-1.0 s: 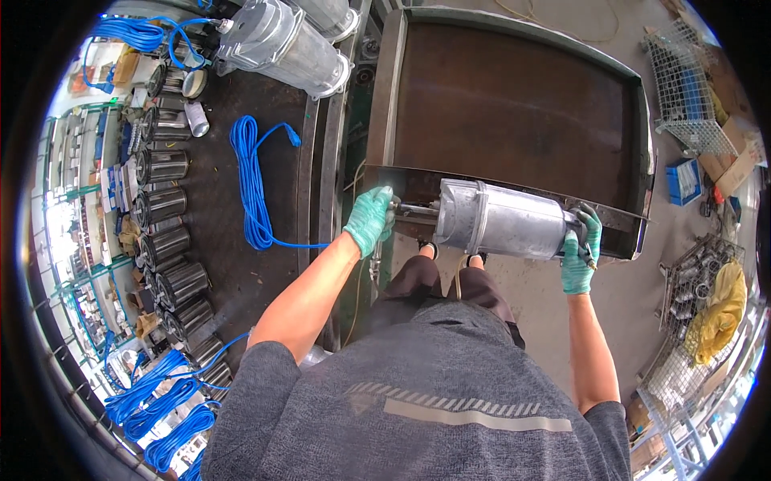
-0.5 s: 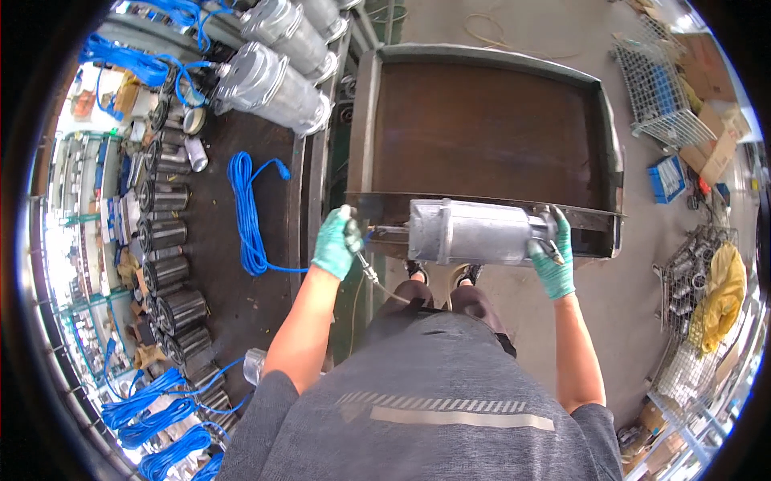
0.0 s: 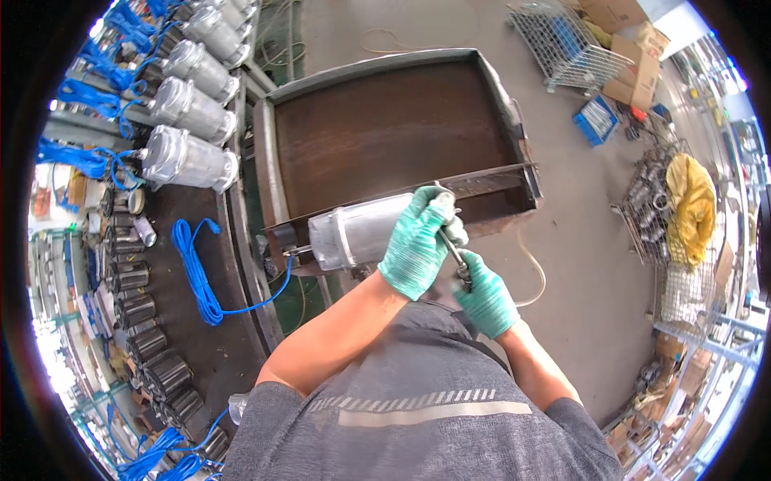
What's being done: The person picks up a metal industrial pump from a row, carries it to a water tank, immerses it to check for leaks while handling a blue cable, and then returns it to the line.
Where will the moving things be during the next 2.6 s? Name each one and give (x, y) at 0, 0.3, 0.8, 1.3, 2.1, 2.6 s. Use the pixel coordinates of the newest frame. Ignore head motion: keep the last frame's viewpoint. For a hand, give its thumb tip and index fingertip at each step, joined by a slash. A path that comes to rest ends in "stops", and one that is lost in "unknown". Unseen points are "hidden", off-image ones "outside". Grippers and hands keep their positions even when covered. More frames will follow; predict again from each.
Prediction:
silver metal pump: (367, 231) (367, 231) (367, 231) (367, 231) (370, 174) (394, 148)
coiled blue power cable: (196, 272) (196, 272) (196, 272) (196, 272) (193, 259) (230, 234)
air hose with metal nozzle: (459, 262) (590, 223) (539, 193) (519, 202) stops
left hand: (442, 199)/(445, 193) (351, 202)/(361, 192) (245, 316)/(246, 309) (290, 296)/(278, 288) (226, 245)/(218, 254) (310, 187)/(304, 196)
right hand: (459, 285)/(465, 257) (585, 248)/(590, 240) (538, 209)/(544, 211) (461, 221)/(462, 199) (467, 125)/(467, 134) (434, 111)/(445, 114)

